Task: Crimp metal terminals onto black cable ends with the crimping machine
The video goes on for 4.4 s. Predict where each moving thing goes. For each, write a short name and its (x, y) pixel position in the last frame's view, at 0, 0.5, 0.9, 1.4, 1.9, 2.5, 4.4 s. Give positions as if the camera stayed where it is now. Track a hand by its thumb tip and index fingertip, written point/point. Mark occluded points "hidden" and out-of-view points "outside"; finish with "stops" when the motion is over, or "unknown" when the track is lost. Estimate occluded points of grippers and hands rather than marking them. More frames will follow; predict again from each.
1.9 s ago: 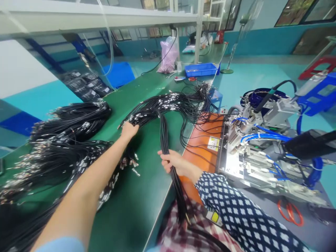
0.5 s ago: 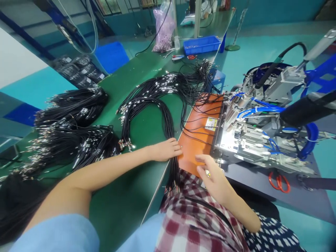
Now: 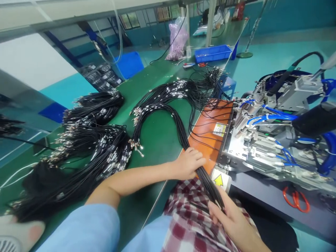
curved bundle of black cables: (177, 120) (187, 124) (182, 126) (183, 124) (183, 120) stops
single black cable: hidden hidden hidden hidden (218, 185) (221, 187) (226, 182)
left hand: (197, 169)/(205, 168) (154, 122)/(151, 119) (167, 125)/(165, 117) (204, 183)/(203, 184) (217, 186)/(217, 183) (170, 232)/(171, 229) (225, 183)/(228, 185)
right hand: (211, 200)/(208, 185) (214, 215)/(208, 193) (194, 205)/(188, 184) (210, 218)/(205, 198) (226, 189)/(222, 193) (225, 193)/(224, 192) (229, 186)/(231, 187)

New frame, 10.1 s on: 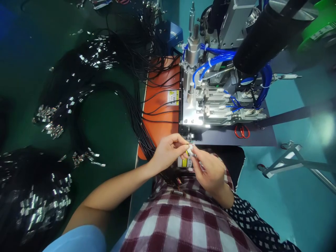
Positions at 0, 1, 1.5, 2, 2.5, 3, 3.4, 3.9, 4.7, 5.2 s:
right hand: (194, 158)/(192, 147) (187, 149)/(187, 154) (196, 148)/(195, 147) (193, 147)/(193, 149) (195, 148)/(195, 149) (195, 151)/(195, 152) (194, 149)/(194, 149) (192, 147)/(193, 151) stops

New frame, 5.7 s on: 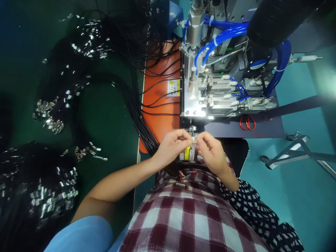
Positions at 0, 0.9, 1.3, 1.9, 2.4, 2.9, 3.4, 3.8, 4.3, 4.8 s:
single black cable: (193, 139) (195, 140) (192, 131) (155, 130) stops
left hand: (195, 140)/(190, 144) (196, 143)/(193, 144) (186, 133)/(193, 132) (185, 132)/(192, 129) stops
right hand: (197, 139)/(197, 146) (198, 140)/(201, 146) (199, 128)/(201, 134) (198, 126)/(199, 132) (198, 127)/(198, 132) (198, 129)/(197, 133) (198, 128)/(198, 132) (199, 128)/(199, 133) (199, 129)/(200, 133) (198, 127)/(197, 129)

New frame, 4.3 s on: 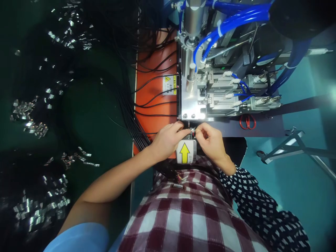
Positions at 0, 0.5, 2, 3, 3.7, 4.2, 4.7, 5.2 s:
single black cable: (151, 133) (148, 133) (149, 134) (151, 137) (151, 137) (173, 135) (147, 134) (139, 112)
left hand: (184, 134)/(190, 130) (183, 133)/(190, 130) (183, 134)/(190, 131) (182, 137)/(190, 132) (183, 137)/(190, 131) (165, 143)/(171, 133) (163, 143)/(171, 132) (165, 121)/(172, 111)
right hand: (198, 131)/(198, 136) (197, 129)/(196, 130) (198, 133)/(197, 135) (195, 126)/(197, 132) (195, 125)/(197, 133) (195, 126)/(197, 132) (203, 125)/(200, 131) (210, 134)/(208, 138)

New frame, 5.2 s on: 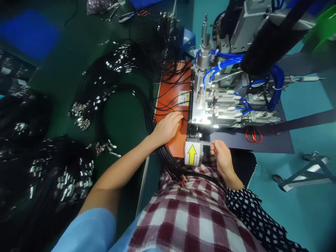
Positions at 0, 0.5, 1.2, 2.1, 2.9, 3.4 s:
single black cable: (160, 115) (168, 118) stops
single black cable: hidden (171, 149) (173, 144) (196, 154) (200, 147) (200, 145)
left hand: (177, 126)/(183, 119) (166, 144)/(169, 147) (166, 144)/(163, 148) (196, 156)/(197, 158) (197, 149)/(200, 152) (196, 148)/(199, 152)
right hand: (214, 140)/(213, 145) (221, 144)/(220, 148) (207, 154)/(199, 150) (202, 155)/(200, 158) (210, 152)/(204, 148) (208, 151)/(205, 147)

